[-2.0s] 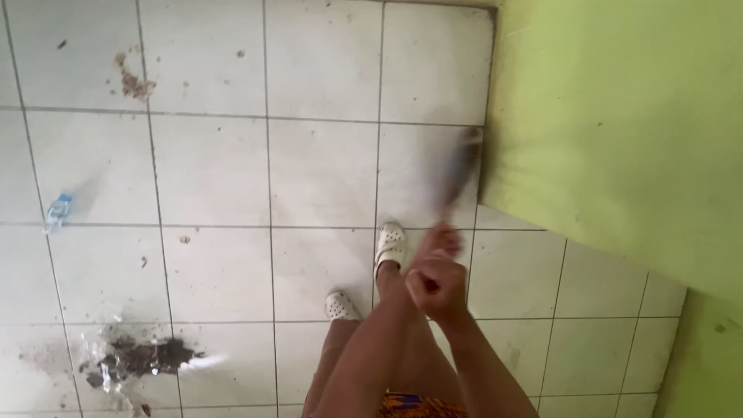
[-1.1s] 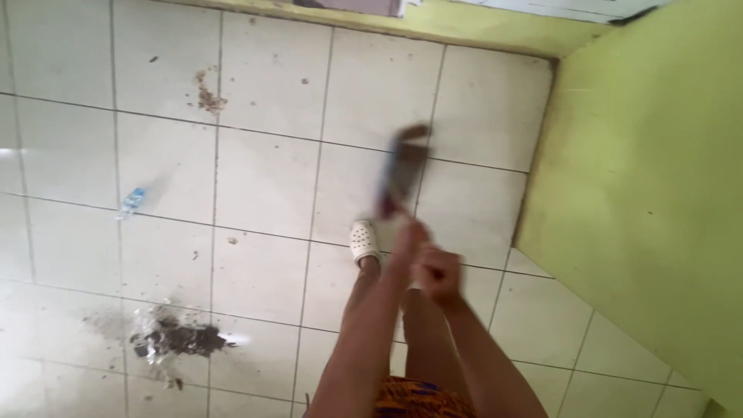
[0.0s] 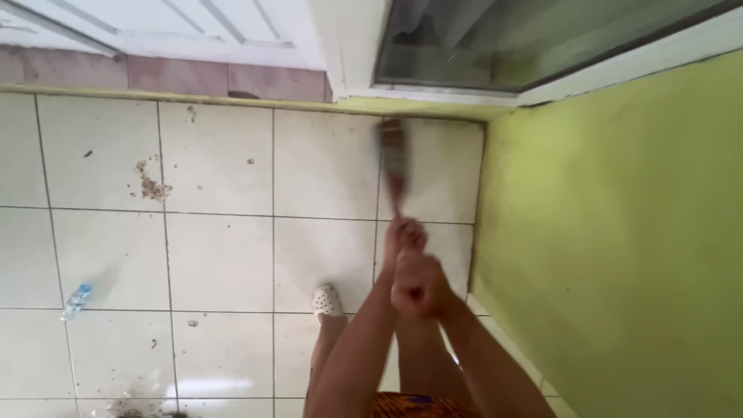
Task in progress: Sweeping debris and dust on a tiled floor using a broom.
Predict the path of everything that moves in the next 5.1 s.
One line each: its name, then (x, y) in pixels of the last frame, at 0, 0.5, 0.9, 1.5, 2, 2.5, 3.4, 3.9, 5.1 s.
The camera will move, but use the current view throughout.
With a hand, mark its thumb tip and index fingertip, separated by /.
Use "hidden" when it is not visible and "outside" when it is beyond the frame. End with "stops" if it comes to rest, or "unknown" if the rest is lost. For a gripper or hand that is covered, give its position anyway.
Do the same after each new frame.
broom with blue and pink head: (396, 186) (491, 166) (377, 171) (475, 156) (493, 187) (270, 165) (157, 196) outside (234, 160)
left hand: (405, 213)/(403, 225) (497, 208)/(493, 215) (399, 208)/(399, 221) (443, 198)/(445, 207) (492, 228)/(488, 237) (301, 194)/(300, 202) (247, 218)/(252, 223) (136, 221)/(147, 224) (279, 180)/(282, 186)
right hand: (404, 288)/(417, 294) (457, 244)/(464, 252) (424, 277)/(443, 280) (455, 227)/(467, 231) (489, 271)/(499, 287) (269, 248)/(278, 249) (102, 263)/(97, 270) (18, 293)/(15, 290) (127, 211)/(132, 221)

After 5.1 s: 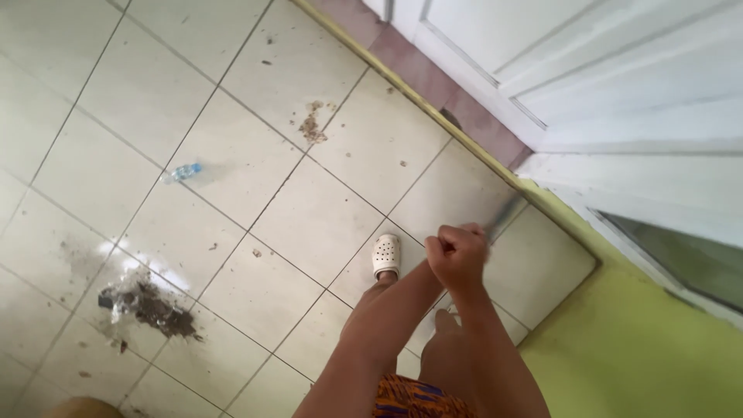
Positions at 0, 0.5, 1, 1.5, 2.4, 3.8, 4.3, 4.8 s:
broom with blue and pink head: (497, 223) (202, 121) (329, 141) (142, 174) (163, 316) outside (63, 333) outside
pile of dark dirt and debris: (160, 311) (160, 311) (160, 311) (160, 311) (160, 311) (138, 325) (151, 317) (151, 317)
crumpled clear plastic wrapper: (122, 298) (122, 298) (122, 298) (122, 298) hidden (88, 313) (62, 257) (62, 257)
small black packet: (107, 300) (107, 300) (107, 300) (107, 300) hidden (81, 313) (108, 306) (108, 306)
left hand: (474, 233)/(474, 240) (277, 161)/(282, 168) (342, 175)/(347, 181) (245, 154)/(252, 153) (215, 244)/(223, 237) (75, 302)/(77, 305) (134, 284)/(135, 286) outside
right hand: (441, 236)/(447, 251) (288, 216)/(296, 217) (277, 219)/(293, 223) (257, 150)/(277, 167) (109, 305)/(127, 301) outside outside outside

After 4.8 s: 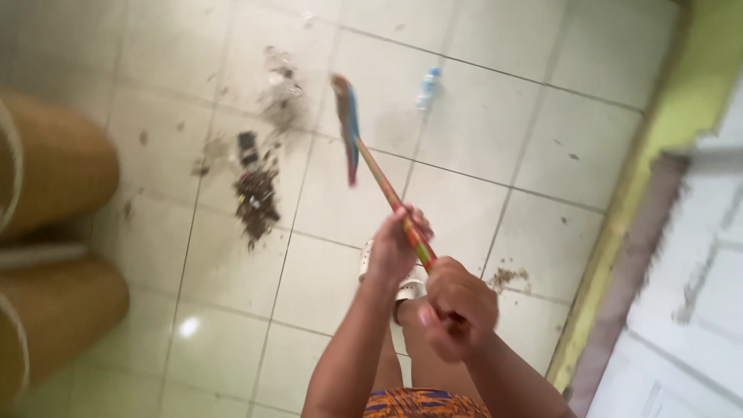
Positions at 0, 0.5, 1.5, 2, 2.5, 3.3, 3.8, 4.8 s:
broom with blue and pink head: (368, 159) (457, 189) (503, 124) (729, 239) (687, 182) outside outside outside
small plastic bottle with blue label: (428, 88) (428, 88) (473, 78) outside outside outside hidden hidden
left hand: (404, 210)/(408, 210) (428, 226)/(441, 232) (471, 178)/(474, 189) (655, 260)/(647, 265) (618, 250)/(614, 258) (691, 309)/(681, 311) (723, 314)/(715, 312) outside
right hand: (428, 305)/(451, 319) (425, 224)/(434, 241) (540, 219)/(559, 232) (704, 276)/(717, 294) outside outside outside outside

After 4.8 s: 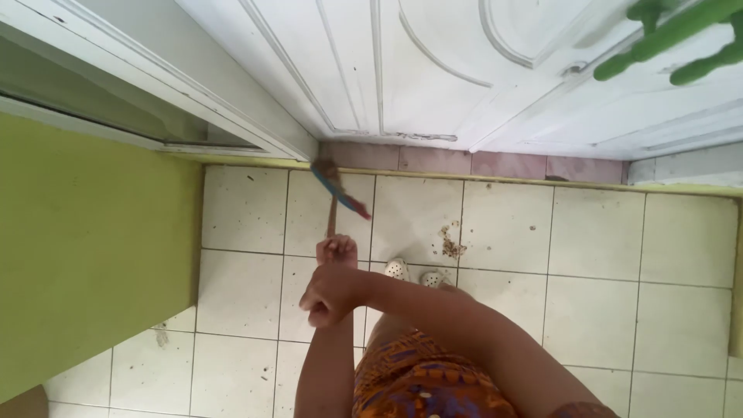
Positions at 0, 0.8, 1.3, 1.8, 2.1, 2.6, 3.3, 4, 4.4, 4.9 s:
broom with blue and pink head: (336, 197) (640, 204) (647, 189) (442, 189) (374, 190) (355, 236) (656, 245) (519, 224) (473, 246) (414, 244)
left hand: (326, 242)/(327, 245) (609, 237)/(602, 250) (629, 213)/(627, 224) (441, 211)/(445, 222) (372, 210)/(375, 222) (369, 263)/(374, 272) (653, 275)/(650, 285) (510, 251)/(512, 258) (507, 275)/(517, 280) (425, 261)/(432, 266)
right hand: (319, 311)/(331, 306) (637, 268)/(646, 289) (643, 240)/(651, 254) (444, 256)/(454, 260) (363, 269)/(375, 272) (377, 330)/(393, 330) (672, 299)/(678, 317) (555, 288)/(561, 292) (576, 319)/(589, 326) (431, 303)/(437, 309)

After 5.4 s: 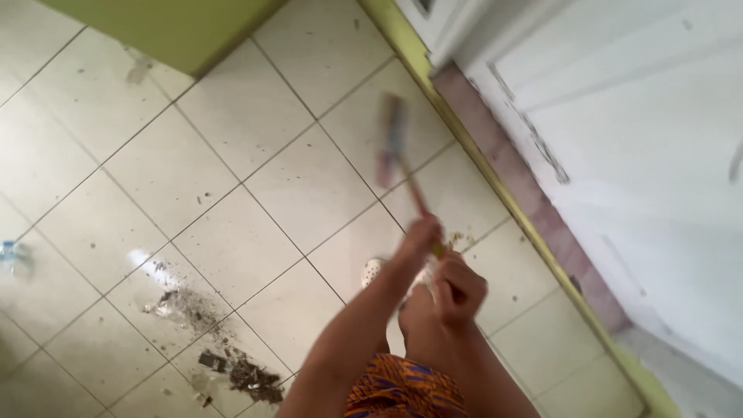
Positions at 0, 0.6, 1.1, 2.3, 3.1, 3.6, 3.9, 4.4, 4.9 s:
broom with blue and pink head: (403, 168) (332, 107) (401, 80) outside outside (260, 18) (205, 12) (235, 59) (86, 110)
left hand: (435, 220)/(438, 230) (368, 158)/(373, 163) (392, 117)/(393, 122) (363, 9)/(361, 19) (319, 25)/(325, 29) (311, 44)/(323, 47) (295, 42)/(312, 50) (297, 87)/(297, 84) (206, 126)/(218, 129)
right hand: (443, 279)/(442, 284) (374, 177)/(384, 181) (370, 100)/(363, 103) outside outside outside outside (243, 83)/(251, 79) (116, 147)/(111, 144)

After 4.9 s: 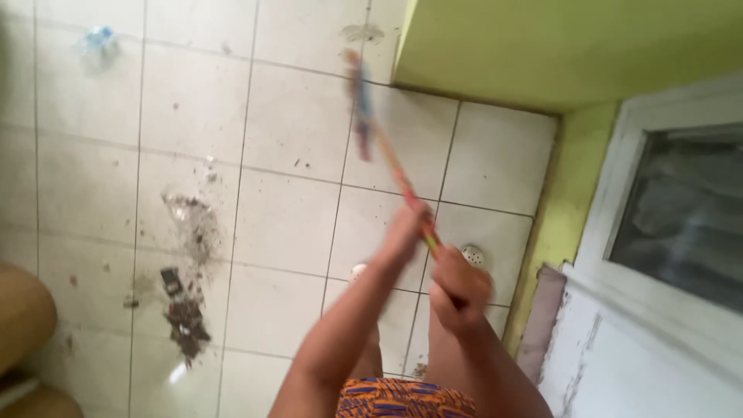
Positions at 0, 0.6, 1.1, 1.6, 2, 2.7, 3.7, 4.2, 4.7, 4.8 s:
broom with blue and pink head: (384, 145) (340, 188) (449, 251) (320, 223) (548, 344) (480, 304) (335, 341) (164, 314) (192, 350) (193, 307)
left hand: (425, 207)/(428, 215) (362, 216)/(368, 224) (467, 293)/(463, 299) (365, 265)/(367, 271) (530, 380)/(528, 385) (473, 330)/(472, 338) (371, 349)/(370, 354) (268, 294)/(276, 296) (248, 300)/(256, 304) (259, 256)/(264, 261)
right hand: (439, 283)/(439, 279) (359, 270)/(363, 274) (434, 373)/(439, 386) (393, 347)/(396, 351) outside outside outside outside (210, 349)/(219, 349) (188, 331)/(191, 332)

